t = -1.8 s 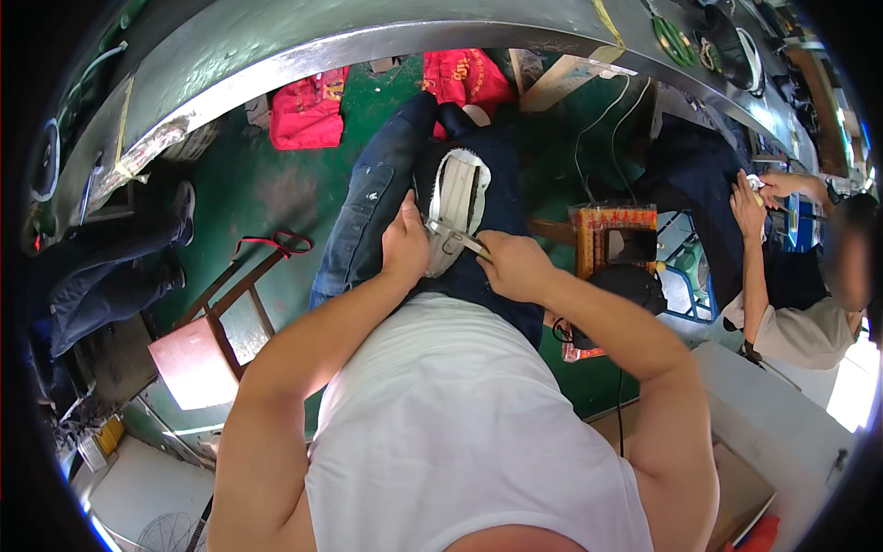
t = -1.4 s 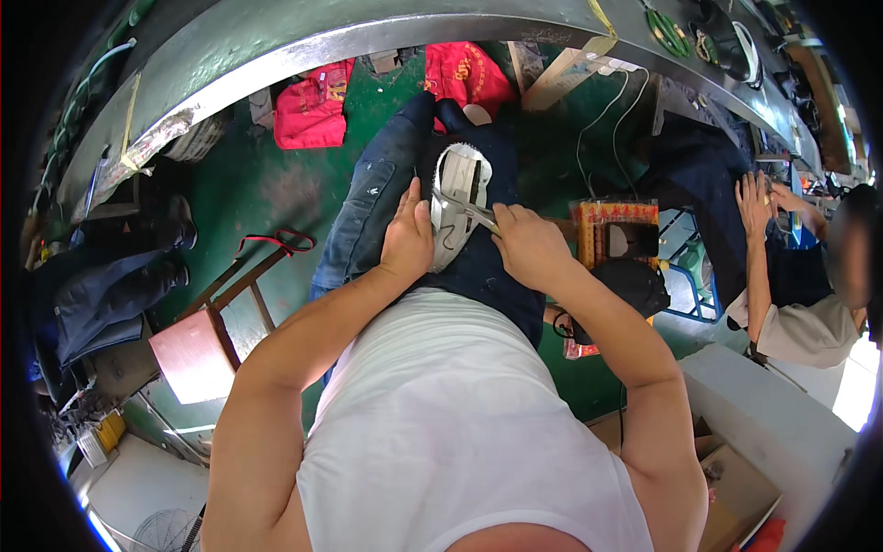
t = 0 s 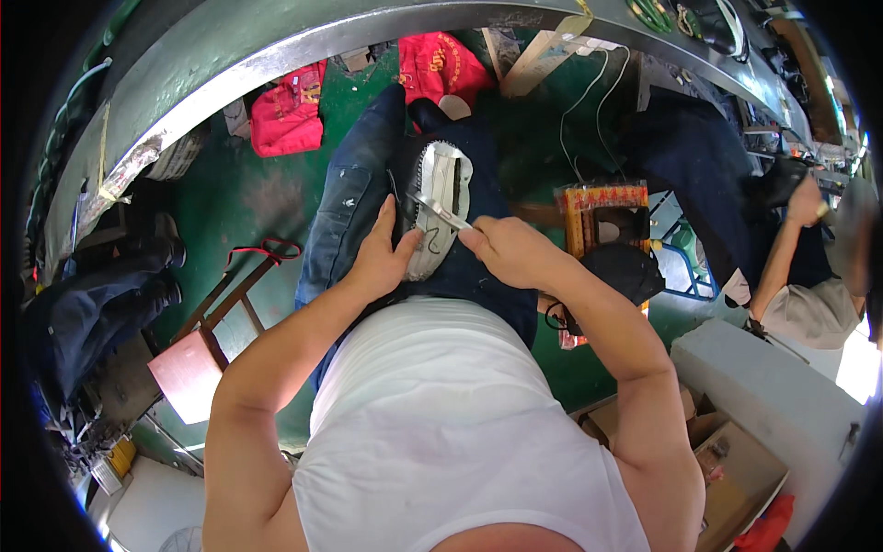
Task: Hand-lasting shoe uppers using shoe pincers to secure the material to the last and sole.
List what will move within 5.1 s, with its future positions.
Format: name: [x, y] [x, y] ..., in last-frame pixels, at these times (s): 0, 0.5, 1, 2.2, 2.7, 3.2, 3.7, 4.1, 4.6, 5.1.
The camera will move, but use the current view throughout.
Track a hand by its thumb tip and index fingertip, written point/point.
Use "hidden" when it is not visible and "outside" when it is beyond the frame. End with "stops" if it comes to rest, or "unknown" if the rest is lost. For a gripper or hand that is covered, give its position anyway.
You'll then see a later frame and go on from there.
metal lasting pincers: [453, 219] [502, 218] [505, 219] [460, 203] [472, 215] [459, 199] [494, 200] [454, 163] [448, 183] [456, 210]
black ankle boot on a last, insole marked 2: [436, 207] [417, 194] [407, 201] [437, 198] [440, 194] [433, 190] [438, 188] [439, 191] [440, 194] [432, 197]
left hand: [416, 230]/[386, 197] [387, 241]/[378, 167] [439, 136]/[422, 148] [403, 196]/[410, 182] [432, 206]/[411, 161] [425, 206]/[402, 160] [425, 200]/[429, 159] [429, 206]/[443, 169] [431, 208]/[397, 165] [421, 253]/[392, 179]
right hand: [462, 236]/[480, 245] [501, 233]/[498, 248] [500, 251]/[493, 237] [494, 231]/[512, 223] [488, 235]/[493, 221] [460, 220]/[461, 236] [499, 219]/[491, 230] [466, 171]/[484, 190] [459, 201]/[473, 200] [464, 231]/[479, 228]

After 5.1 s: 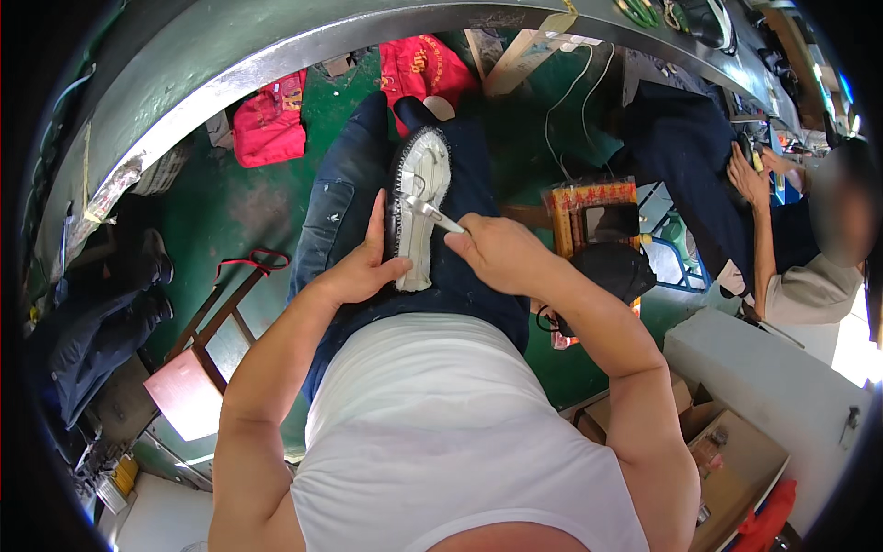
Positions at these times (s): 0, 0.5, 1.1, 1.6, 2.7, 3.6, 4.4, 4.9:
metal lasting pincers: [441, 219] [484, 219] [484, 211] [482, 210] [477, 164] [466, 161] [481, 179] [460, 173]
black ankle boot on a last, insole marked 2: [417, 207] [388, 185] [313, 40] outside outside stops
left hand: [408, 264]/[376, 189] [375, 170]/[391, 164] [261, 54]/[353, 22] outside outside outside unknown
right hand: [451, 241]/[466, 236] [490, 218]/[474, 239] [492, 215]/[475, 236] [488, 211]/[472, 234] [482, 147]/[465, 179] [471, 141]/[455, 173] [462, 147]/[455, 165] [468, 161]/[454, 198]

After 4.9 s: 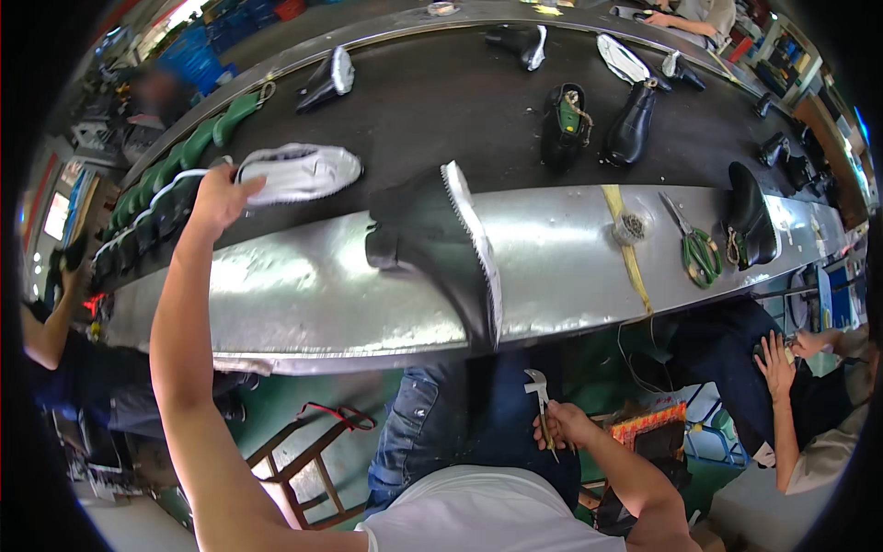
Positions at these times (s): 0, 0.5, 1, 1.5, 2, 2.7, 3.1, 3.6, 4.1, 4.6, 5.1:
metal lasting pincers: [542, 407] [557, 441] [558, 439] [538, 453] [514, 448] [515, 439] [527, 426] [561, 431] [570, 437] [542, 464] [545, 442]
black ankle boot on a last, white insole: [297, 175] [283, 265] [285, 453] [469, 445] [485, 450] [481, 448] [484, 443] [502, 433] [492, 453] [505, 443] [507, 444]
left hand: [260, 179]/[249, 185] [268, 303]/[234, 282] [277, 449]/[225, 420] [473, 418]/[467, 379] [477, 415]/[475, 384] [475, 418]/[480, 385] [481, 409]/[479, 380] [483, 475]/[468, 411] [525, 412]/[515, 378] [514, 446]/[496, 396] [496, 442]/[483, 412]
right hand: [550, 400]/[535, 425] [566, 438]/[546, 457] [569, 437]/[547, 452] [534, 478]/[530, 467] [512, 468]/[505, 463] [522, 463]/[530, 454] [517, 457]/[523, 453] [563, 439]/[547, 443] [565, 442]/[555, 447] [545, 491]/[541, 485] [546, 466]/[541, 456]

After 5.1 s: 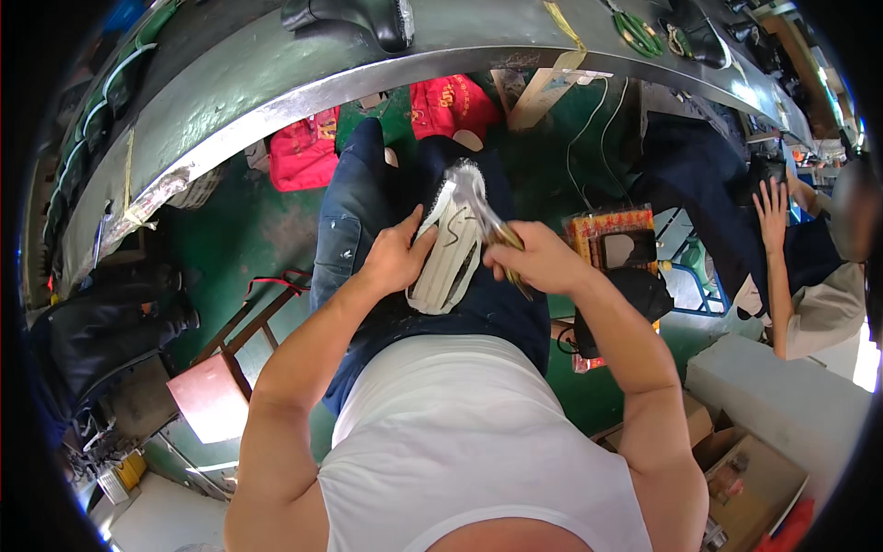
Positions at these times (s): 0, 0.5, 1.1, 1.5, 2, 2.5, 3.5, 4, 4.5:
metal lasting pincers: [490, 224] [475, 248] [477, 245] [483, 253] [506, 253] [492, 234] [467, 232] [463, 258] [527, 246]
black ankle boot on a last, white insole: [447, 240] [448, 239] [458, 238] [456, 235] [459, 230] [461, 231] [455, 233] [453, 231] [436, 217]
left hand: [432, 234]/[415, 209] [426, 252]/[411, 215] [426, 261]/[425, 259] [431, 251]/[427, 212] [458, 256]/[423, 193] [448, 245]/[453, 197] [446, 241]/[408, 200] [439, 280]/[411, 218] [406, 156]/[433, 159]
right hand: [496, 254]/[489, 246] [494, 282]/[496, 271] [501, 273]/[522, 270] [511, 262]/[516, 247] [524, 278]/[519, 244] [494, 255]/[493, 264] [483, 249]/[496, 249] [481, 282]/[499, 282] [536, 247]/[512, 268]

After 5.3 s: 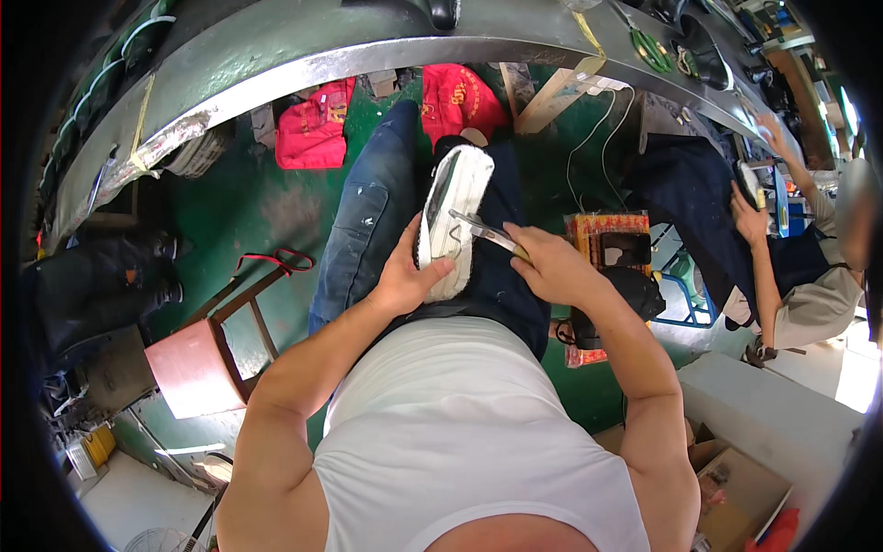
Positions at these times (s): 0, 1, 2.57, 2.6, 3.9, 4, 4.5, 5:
metal lasting pincers: [490, 235] [476, 241] [484, 202] [484, 204] [517, 189] [512, 175] [450, 194] [501, 202]
black ankle boot on a last, white insole: [453, 221] [451, 210] [456, 214] [456, 217] [444, 210] [463, 181] [398, 216] outside
left hand: [451, 263]/[424, 217] [458, 254]/[415, 208] [437, 222]/[428, 186] [441, 224]/[434, 186] [434, 223]/[416, 188] [436, 241]/[425, 179] [420, 234]/[413, 208] outside
right hand: [517, 264]/[507, 230] [497, 270]/[497, 258] [494, 221]/[502, 212] [492, 221]/[500, 213] [508, 187]/[498, 206] [498, 178]/[477, 196] [440, 226]/[440, 217] [491, 209]/[488, 220]

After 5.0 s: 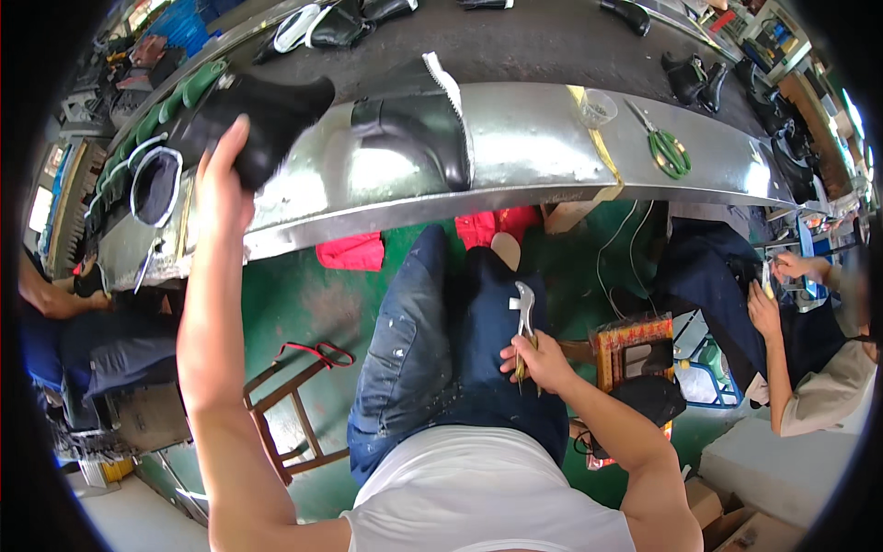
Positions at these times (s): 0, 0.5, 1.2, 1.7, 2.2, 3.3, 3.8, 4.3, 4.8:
metal lasting pincers: [526, 328] [528, 322] [539, 331] [534, 364] [506, 351] [515, 335] [515, 361] [504, 377] [499, 365]
black ankle boot on a last, white insole: [421, 124] [421, 124] [409, 138] [468, 359] [467, 357] [468, 348] [466, 346] [487, 339] [487, 337]
black ankle boot on a last, white insole: [251, 124] [339, 54] [353, 53] [353, 53] hidden hidden hidden hidden hidden
left hand: [236, 125]/[246, 113] [305, 82]/[284, 72] [411, 70]/[394, 59] [468, 344]/[467, 294] [463, 324]/[464, 286] [468, 304]/[469, 277] [447, 361]/[451, 328] [468, 381]/[449, 331] [444, 339]/[455, 329]
right hand: [515, 338]/[514, 345] [519, 335]/[515, 344] [527, 340]/[520, 346] [532, 394]/[529, 377] [509, 376]/[497, 373] [518, 368]/[523, 369] [522, 396]/[530, 395] [534, 393]/[521, 358] [519, 382]/[525, 371]

